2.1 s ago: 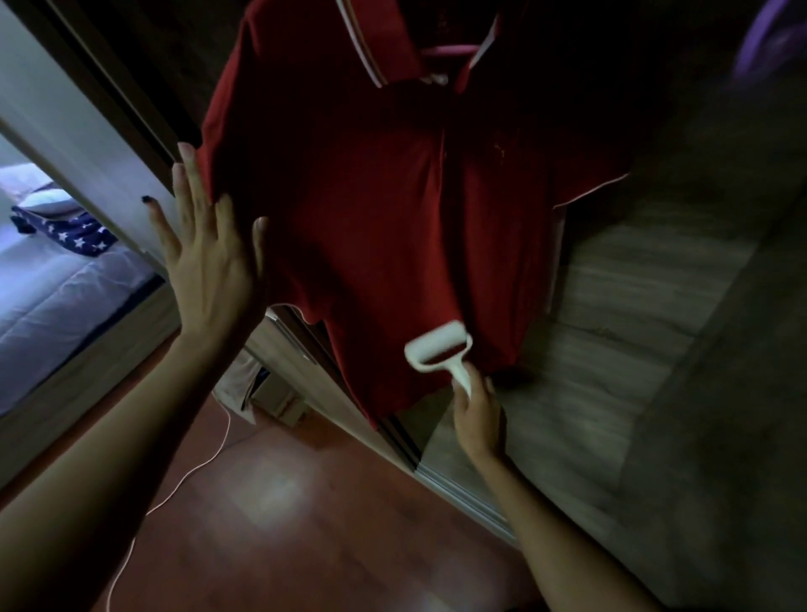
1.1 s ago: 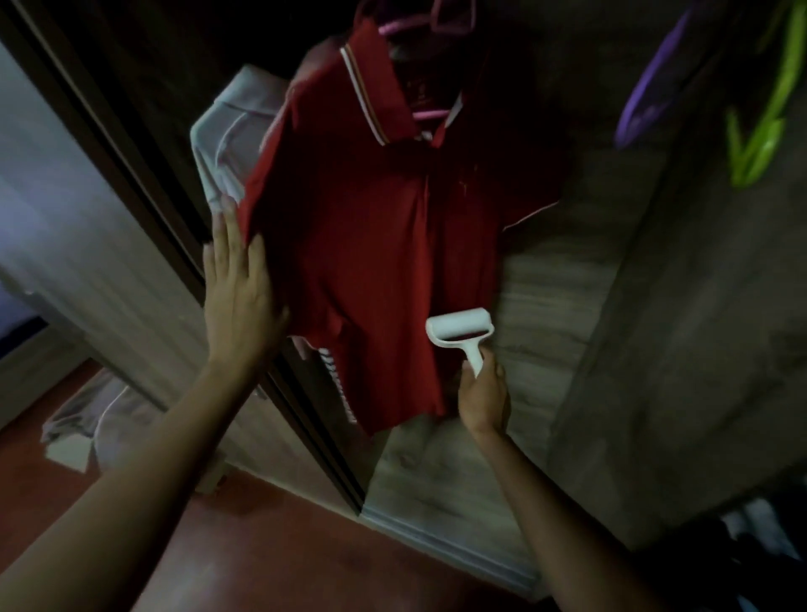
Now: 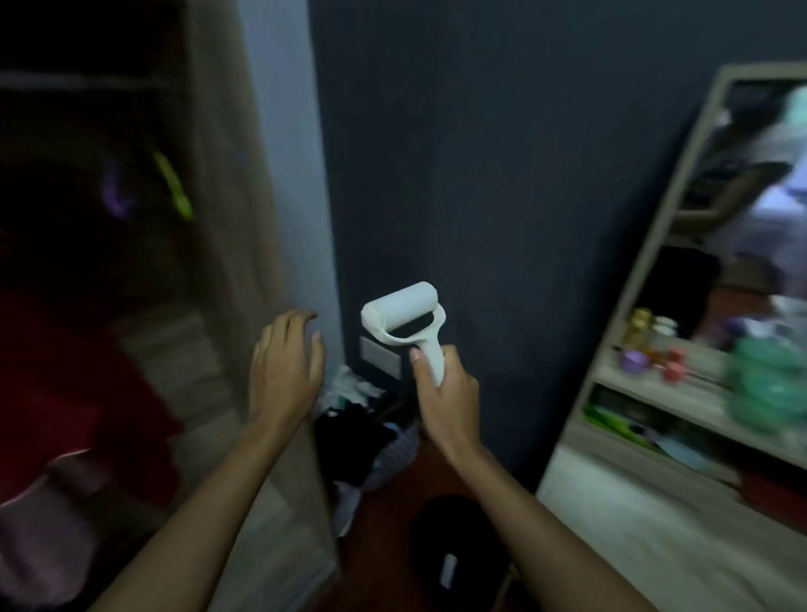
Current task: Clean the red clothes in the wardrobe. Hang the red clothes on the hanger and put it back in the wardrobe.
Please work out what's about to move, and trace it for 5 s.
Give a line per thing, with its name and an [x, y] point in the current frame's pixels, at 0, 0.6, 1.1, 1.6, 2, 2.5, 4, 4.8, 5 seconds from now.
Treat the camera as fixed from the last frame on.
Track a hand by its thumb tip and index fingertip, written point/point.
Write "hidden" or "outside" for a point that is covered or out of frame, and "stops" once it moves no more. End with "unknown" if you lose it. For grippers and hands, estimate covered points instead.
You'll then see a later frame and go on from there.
white lint roller: [407, 319] [727, 489] [719, 548] [712, 538] [712, 538] hidden hidden hidden hidden
left hand: [314, 336]/[310, 317] [646, 453]/[631, 421] [663, 514]/[639, 478] [566, 483]/[545, 461] [341, 463]/[318, 442] outside outside outside outside
right hand: [417, 353]/[425, 369] [757, 521]/[768, 542] [743, 575]/[748, 588] [631, 506]/[638, 482] [384, 466]/[382, 422] outside/[2, 125] outside outside outside

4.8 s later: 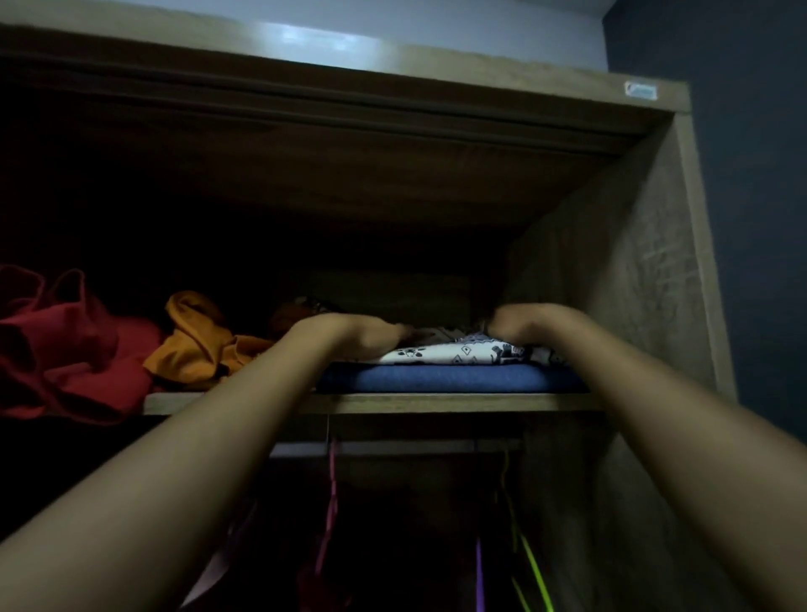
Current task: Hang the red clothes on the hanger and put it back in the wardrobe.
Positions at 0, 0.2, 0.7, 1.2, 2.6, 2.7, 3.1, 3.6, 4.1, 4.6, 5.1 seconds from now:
folded black-and-white patterned cloth: [448, 348] [446, 348] [439, 347] [451, 348] [469, 341] stops
red polo shirt with yellow trim: [73, 351] [73, 351] [73, 351] [73, 351] [103, 327] [82, 277] [12, 257] outside outside outside outside
left hand: [415, 324]/[399, 344] [416, 350]/[405, 369] [383, 353]/[373, 367] [416, 330]/[395, 352] [112, 318]/[92, 287] [83, 253]/[58, 220] outside unknown
right hand: [490, 329]/[494, 349] [486, 342]/[494, 362] [462, 317]/[481, 332] [459, 320]/[477, 344] [195, 363]/[197, 341] [200, 368]/[191, 362] [56, 265]/[158, 221] [117, 159]/[8, 112] [303, 484]/[255, 526] [241, 528]/[185, 576] [520, 510]/[472, 519]

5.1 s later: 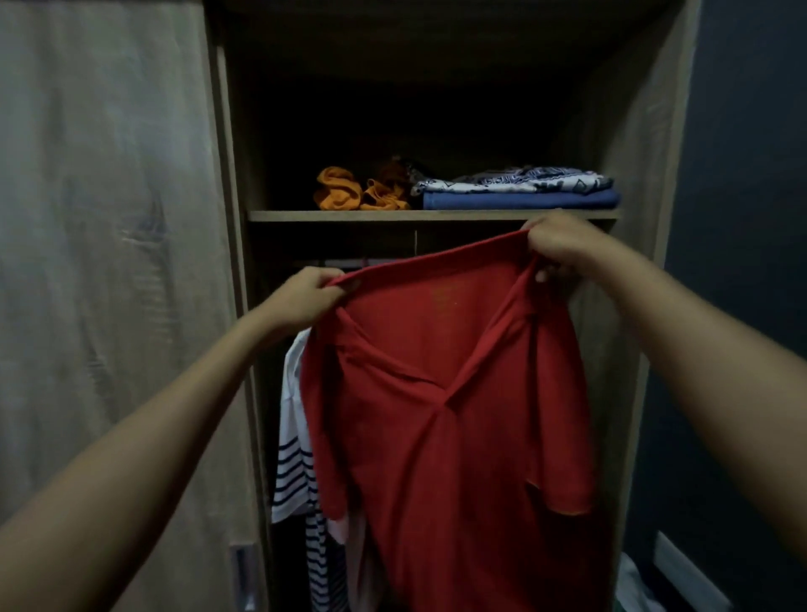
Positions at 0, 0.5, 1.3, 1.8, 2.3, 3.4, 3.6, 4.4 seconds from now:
red polo shirt with yellow trim: [448, 429] [395, 422] [418, 434] [374, 358] [373, 350] [375, 401] [371, 409] [404, 427]
purple plastic hanger: [512, 328] [512, 328] [512, 328] [511, 333] [486, 326] [419, 345] [419, 346] [426, 327]
left hand: [359, 283]/[347, 303] [325, 260]/[342, 256] [349, 316]/[343, 322] [386, 290]/[390, 292] [375, 296]/[373, 299] [340, 281]/[351, 292] [321, 295]/[330, 301] [370, 343]/[351, 353]
right hand: [540, 243]/[517, 255] [489, 275]/[475, 260] [493, 348]/[502, 351] [507, 287]/[512, 288] [495, 273]/[497, 273] [462, 333]/[454, 355] [469, 323]/[466, 345] [423, 301]/[437, 322]

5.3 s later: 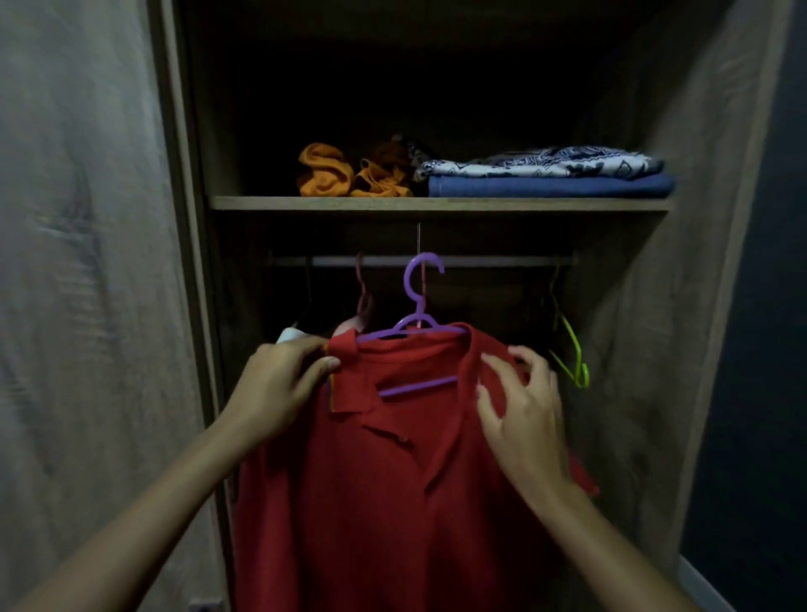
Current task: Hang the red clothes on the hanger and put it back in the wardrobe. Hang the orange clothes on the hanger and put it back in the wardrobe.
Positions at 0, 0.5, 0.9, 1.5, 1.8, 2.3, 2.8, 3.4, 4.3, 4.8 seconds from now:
red polo shirt with yellow trim: [397, 480] [449, 501] [493, 447] [491, 418] [492, 437] [471, 364] stops
purple plastic hanger: [419, 334] [516, 329] [504, 293] [475, 271] [471, 263] stops
orange T-shirt: [351, 173] [351, 173] [351, 173] [351, 173] [351, 173] [351, 173] [349, 176] [321, 189] [344, 560] [347, 570]
left hand: [339, 359]/[340, 355] [453, 406]/[470, 369] [430, 356]/[427, 334] [430, 387]/[414, 337] [400, 396]/[411, 338] [422, 349]/[415, 292] [349, 184]/[320, 128] [294, 246]/[282, 225] [320, 375]/[319, 377] [237, 320]/[245, 355]
right hand: [484, 390]/[484, 362] [448, 355]/[443, 363] [483, 353]/[471, 360] [470, 331]/[469, 336] [492, 376]/[498, 322] [456, 344]/[487, 293] [360, 179]/[366, 160] [354, 219]/[363, 234] [361, 388]/[349, 378] [390, 344]/[374, 364]

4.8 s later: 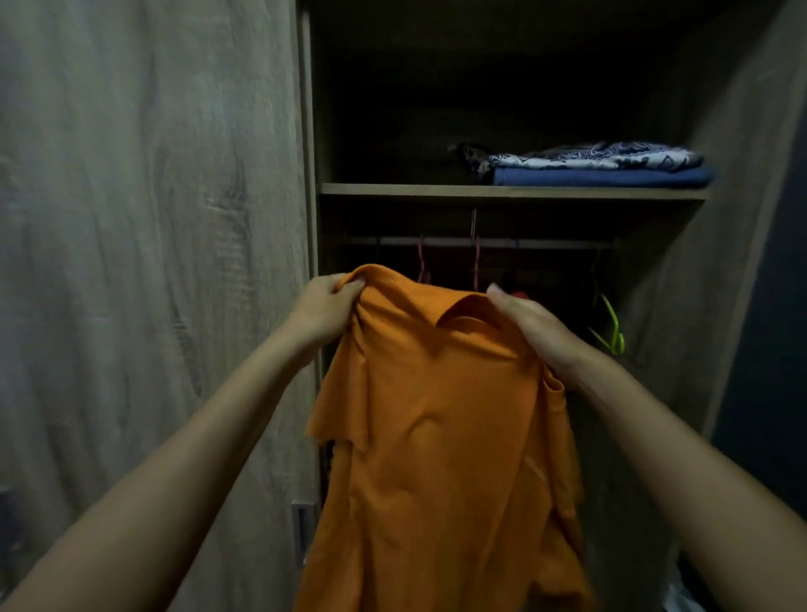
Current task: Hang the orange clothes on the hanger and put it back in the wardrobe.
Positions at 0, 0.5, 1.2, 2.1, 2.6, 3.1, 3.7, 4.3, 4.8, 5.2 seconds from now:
orange T-shirt: [448, 448] [443, 470] [455, 493] [469, 400] [433, 350] [429, 348] [419, 399] [395, 447] [407, 446] [419, 421]
lime green plastic hanger: [609, 324] [609, 324] [609, 324] [609, 324] [572, 320] [563, 317] [562, 328] [488, 342] [538, 269] [469, 344]
left hand: [364, 275]/[369, 301] [417, 302]/[429, 290] [358, 366]/[381, 375] [446, 268]/[451, 271] [468, 277]/[465, 283] [455, 274]/[450, 280] [440, 286]/[442, 288] [431, 338]/[422, 344] [433, 327]/[439, 327] [403, 285]/[412, 284]
right hand: [482, 292]/[464, 311] [449, 307]/[444, 327] [559, 377]/[547, 387] [569, 326]/[559, 328] [573, 281]/[581, 293] [562, 280]/[560, 285] [534, 282]/[528, 298] [527, 310]/[522, 332] [580, 298]/[559, 310] [527, 331]/[508, 359]

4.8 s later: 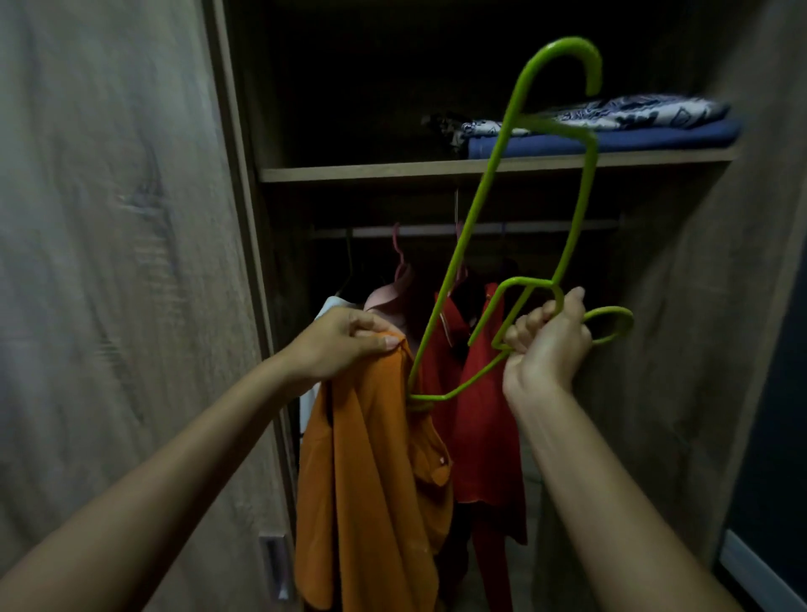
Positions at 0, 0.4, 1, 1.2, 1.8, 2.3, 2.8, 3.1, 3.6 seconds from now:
orange T-shirt: [372, 480] [383, 452] [424, 470] [452, 466] [471, 469] [463, 459] [566, 442] [612, 395] [574, 382]
lime green plastic hanger: [523, 259] [446, 351] [485, 355] [494, 326] [495, 316] [501, 314] [639, 289] [601, 241] [574, 249]
left hand: [395, 337]/[405, 336] [351, 289]/[364, 287] [364, 297]/[374, 287] [395, 304]/[401, 296] [399, 334]/[411, 332] [422, 331]/[418, 339] [537, 364]/[577, 362] [547, 333]/[549, 309] [532, 324]/[534, 325]
right hand: [576, 292]/[549, 308] [514, 334]/[491, 369] [474, 328]/[487, 367] [492, 274]/[501, 320] [499, 314]/[494, 296] [551, 318]/[545, 334] [578, 329]/[571, 341] [596, 284]/[584, 303] [569, 288]/[563, 294]

